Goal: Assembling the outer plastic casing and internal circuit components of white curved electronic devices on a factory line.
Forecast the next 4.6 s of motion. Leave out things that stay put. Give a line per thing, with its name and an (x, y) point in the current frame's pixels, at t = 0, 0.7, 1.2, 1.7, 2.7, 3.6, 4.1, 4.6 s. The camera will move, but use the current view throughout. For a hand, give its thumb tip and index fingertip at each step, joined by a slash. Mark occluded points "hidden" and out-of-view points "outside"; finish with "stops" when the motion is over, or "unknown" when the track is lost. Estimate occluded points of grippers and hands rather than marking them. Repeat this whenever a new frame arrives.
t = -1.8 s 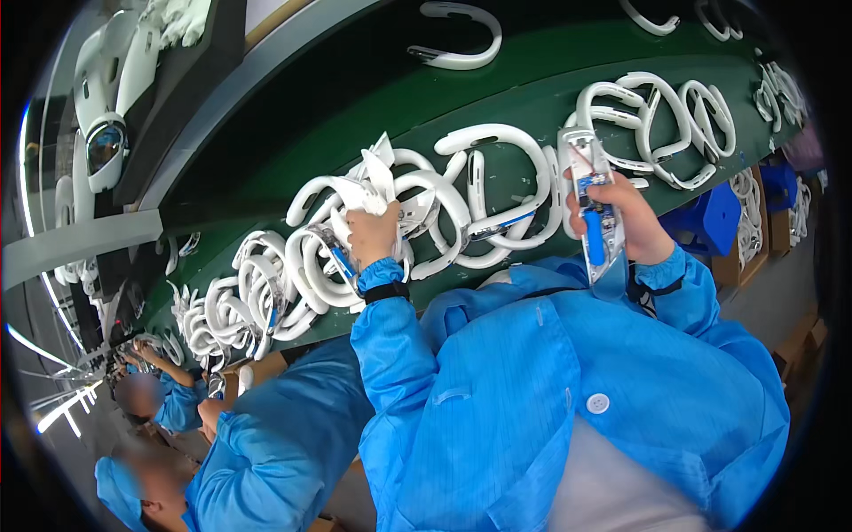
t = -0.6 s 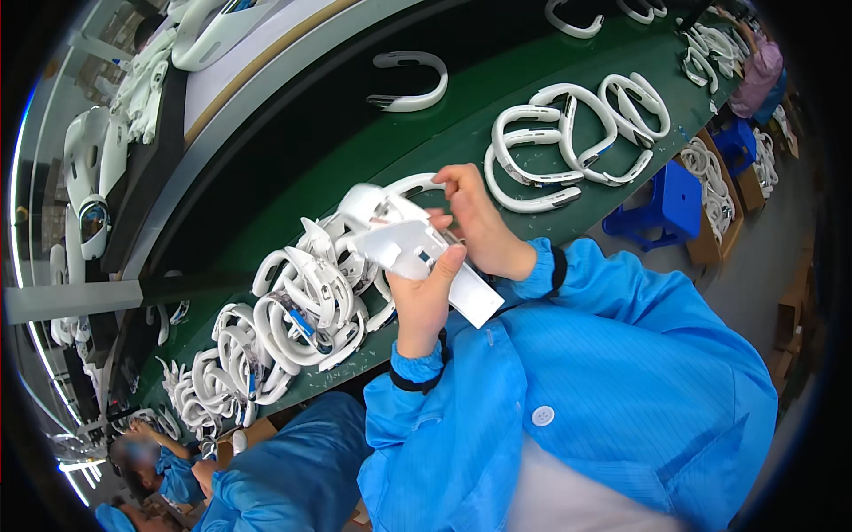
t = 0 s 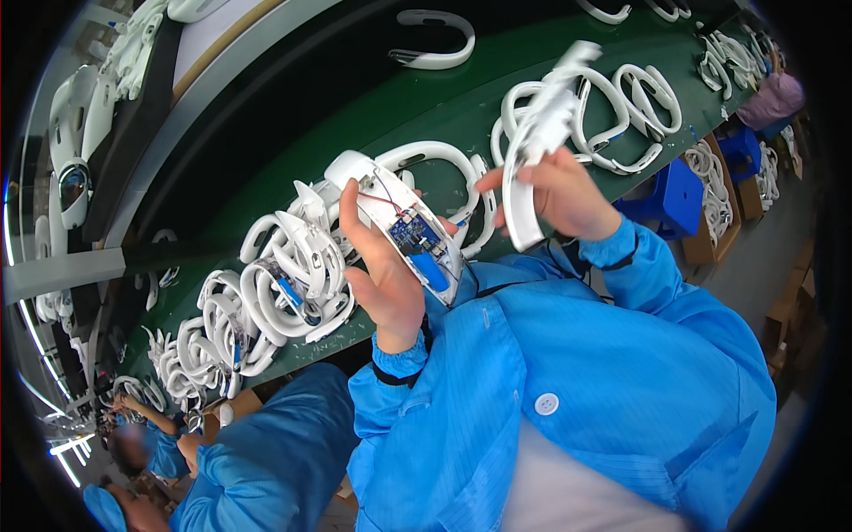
white curved neck fan body: (399, 223) (427, 244) (423, 231) (446, 201) (455, 148) (452, 150) (424, 162) (426, 149)
white slotted plastic cover: (539, 140) (559, 172) (453, 234) (419, 200) (415, 200) (409, 207) (394, 235) (400, 230)
left hand: (338, 274)/(348, 181) (354, 223)/(382, 165) (365, 218)/(417, 172) (475, 230)/(389, 181) (441, 238)/(389, 198) (411, 238)/(373, 198) (366, 158)/(359, 143) (369, 153)/(367, 151)
right hand: (520, 170)/(502, 146) (514, 144)/(497, 120) (444, 206)/(407, 206) (452, 167)/(400, 174) (440, 174)/(405, 156) (431, 207)/(396, 172) (414, 303)/(381, 206) (439, 288)/(393, 207)

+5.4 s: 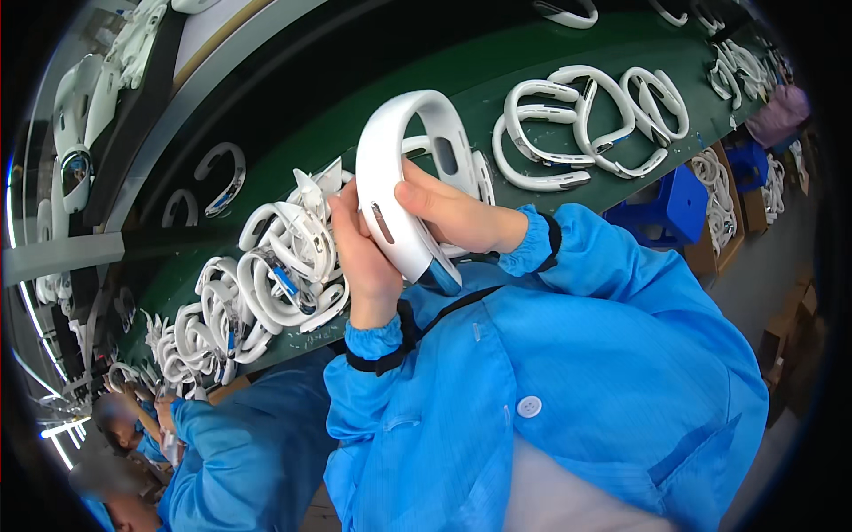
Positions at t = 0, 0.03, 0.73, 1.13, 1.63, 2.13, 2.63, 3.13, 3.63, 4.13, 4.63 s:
white curved neck fan body: (406, 133) (403, 131) (421, 109) (417, 109) (423, 113) (375, 149) (366, 148) (363, 136) (366, 144) (358, 157) (412, 87)
white slotted plastic cover: (393, 219) (391, 219) (375, 197) (371, 208) (381, 207) (431, 219) (446, 216) (441, 195) (451, 215) (433, 215) (371, 175)
left hand: (322, 195)/(365, 168) (323, 196)/(368, 168) (335, 177)/(368, 162) (424, 235)/(353, 185) (428, 239)/(383, 203) (391, 197)/(460, 208) (411, 202)/(446, 217) (401, 193)/(425, 174) (409, 191)/(461, 201) (393, 197)/(446, 201) (341, 198)/(389, 171)
right hand: (395, 189)/(361, 165) (394, 190)/(361, 165) (377, 177)/(356, 169) (375, 199)/(357, 142) (382, 206)/(362, 159) (414, 151)/(384, 164) (433, 125)/(408, 169) (437, 117)/(408, 156) (442, 136)/(413, 159) (408, 129)/(390, 173) (396, 188)/(373, 156)

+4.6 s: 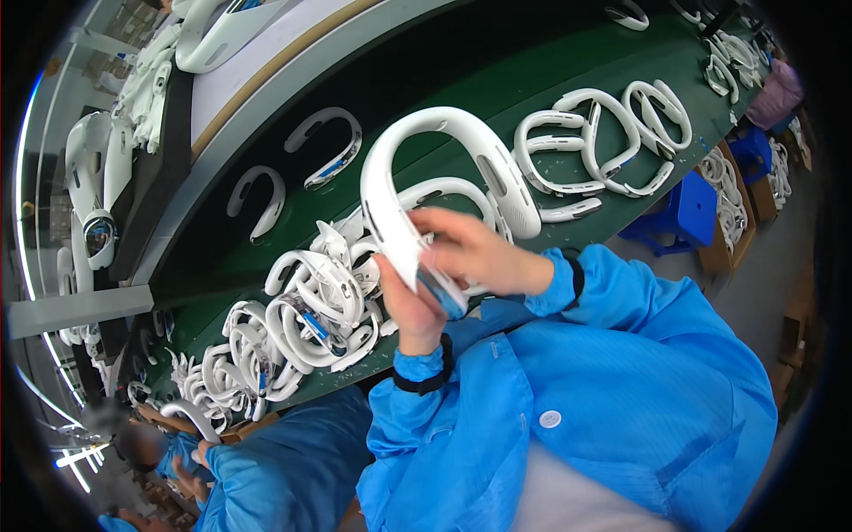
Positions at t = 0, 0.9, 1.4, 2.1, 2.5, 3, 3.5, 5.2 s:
white curved neck fan body: (426, 146) (451, 75) stops
white curved neck fan body: (329, 145) (354, 156) (410, 169) (386, 259) (365, 278) (357, 284) (406, 283) (495, 221)
left hand: (368, 258)/(410, 227) (385, 291)/(401, 291) (322, 208)/(352, 206) (381, 300)/(424, 231) (402, 326)/(429, 238) (405, 322)/(423, 235) (351, 283)/(445, 260) (357, 292)/(331, 294)
right hand: (423, 255)/(397, 220) (384, 150)/(379, 133) (424, 166)/(437, 155) (466, 288)/(451, 273) (461, 287)/(442, 277) (454, 282)/(444, 266) (522, 213)/(513, 210) (511, 165)/(464, 187)

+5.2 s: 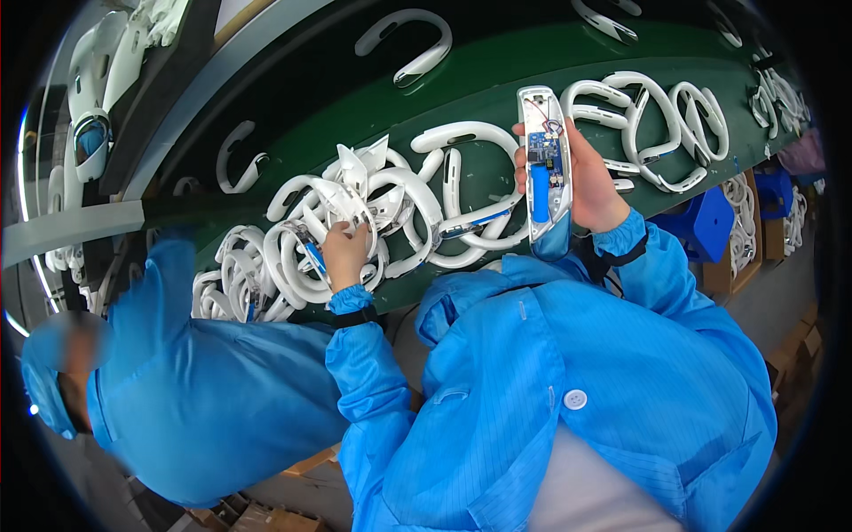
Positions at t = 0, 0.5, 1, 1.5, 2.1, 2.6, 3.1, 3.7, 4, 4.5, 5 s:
white curved neck fan body: (545, 170) (531, 164) (505, 183) (517, 194) (518, 177) (537, 184) (544, 171) (511, 137) (506, 154) (511, 139) (520, 130)
white slotted plastic cover: (341, 207) (285, 243) (512, 338) (515, 334) (531, 293) (549, 330) (526, 309) (460, 151) (459, 161) (452, 161) (455, 170)
left hand: (368, 226)/(340, 224) (326, 251)/(314, 252) (484, 345)/(462, 326) (467, 361)/(483, 310) (536, 317)/(529, 322) (498, 336)/(530, 317) (501, 344)/(511, 300) (467, 191)/(440, 155) (471, 200)/(443, 156) (463, 212)/(422, 161) (459, 214)/(429, 167)
right hand: (567, 119)/(515, 129) (549, 120)/(502, 137) (506, 142)/(466, 164) (516, 153)/(480, 170) (538, 127)/(486, 146) (545, 133)/(501, 153) (555, 128)/(517, 140) (491, 163)/(455, 172) (493, 154)/(441, 167) (485, 159)/(440, 167) (480, 184)/(443, 170)

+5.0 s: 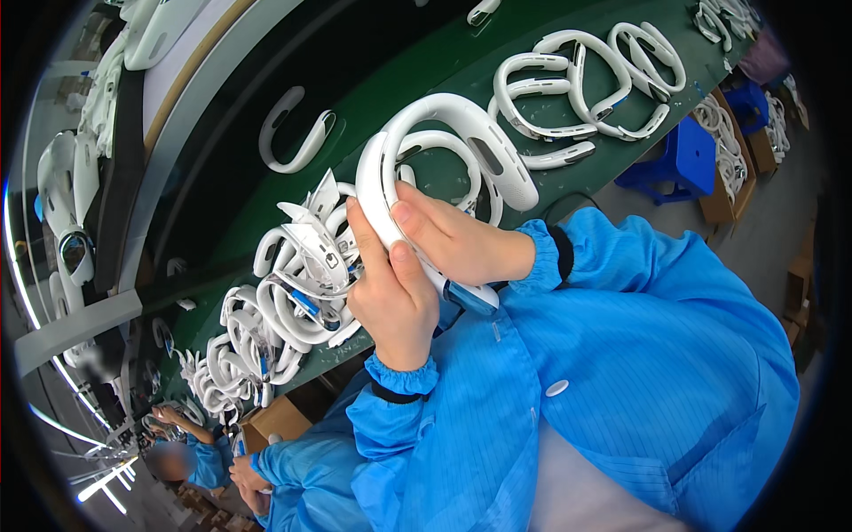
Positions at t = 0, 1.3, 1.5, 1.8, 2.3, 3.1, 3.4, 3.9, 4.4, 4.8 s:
white curved neck fan body: (429, 140) (305, 243) (317, 242) (308, 250) (244, 310) (338, 156) (296, 176) (294, 176) (285, 186) (319, 191)
white slotted plastic cover: (377, 199) (376, 252) (381, 248) (382, 248) (370, 277) (367, 231) (368, 232) (366, 224) (356, 227) (382, 231)
left hand: (389, 241)/(355, 203) (324, 197)/(317, 175) (322, 191)/(325, 176) (316, 232)/(343, 194) (281, 279)/(319, 205) (308, 206)/(338, 177) (291, 233)/(340, 191) (316, 216)/(349, 193) (307, 216)/(348, 191) (344, 225)/(401, 195)
right hand: (399, 207)/(369, 202) (393, 287)/(364, 227) (398, 297)/(367, 227) (412, 299)/(367, 236) (377, 260)/(341, 254) (360, 193)/(334, 204) (351, 191)/(316, 194) (350, 210)/(338, 188) (336, 209)/(326, 188) (348, 171)/(336, 200)

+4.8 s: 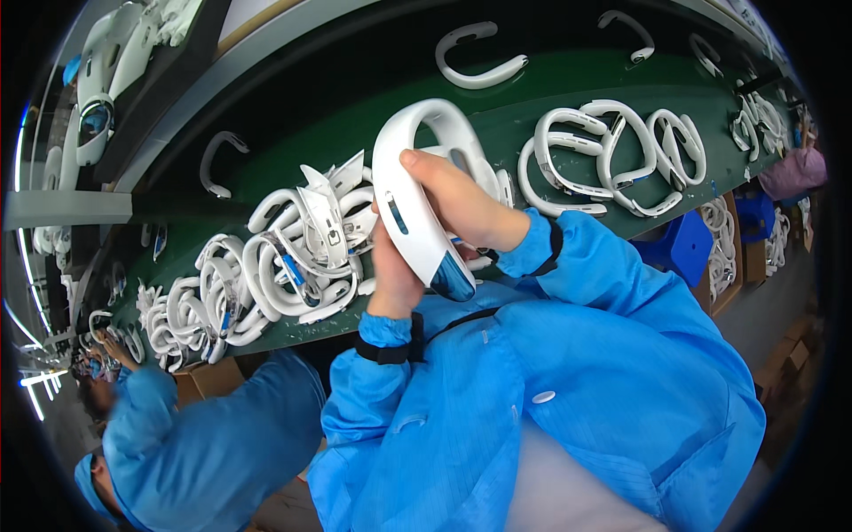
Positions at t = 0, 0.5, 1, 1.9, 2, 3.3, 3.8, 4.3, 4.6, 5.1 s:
white curved neck fan body: (423, 146) (373, 151) (377, 152) (385, 146) (388, 144) (445, 58) (472, 54) stops
white slotted plastic cover: (410, 219) (457, 230) (457, 224) (450, 217) (450, 215) hidden hidden hidden hidden hidden
white curved neck fan body: (282, 275) (282, 275) (282, 275) (282, 275) (282, 275) (280, 261) (238, 270) (328, 230) (326, 203) (311, 209)
left hand: (374, 202)/(434, 194) (423, 214)/(449, 235) (419, 199)/(462, 218) (428, 202)/(465, 220) (423, 201)/(465, 222) (294, 265)/(295, 268) (262, 288)/(253, 271) (266, 232)/(333, 187) (288, 233)/(328, 173) (323, 251)/(335, 178)
right hand: (406, 151)/(380, 174) (432, 107)/(417, 163) (446, 128)/(417, 171) (445, 154)/(421, 168) (442, 156)/(421, 166) (414, 92)/(410, 75) (279, 263)/(268, 254) (352, 218)/(338, 194) (395, 230)/(384, 219) (400, 227)/(396, 226)

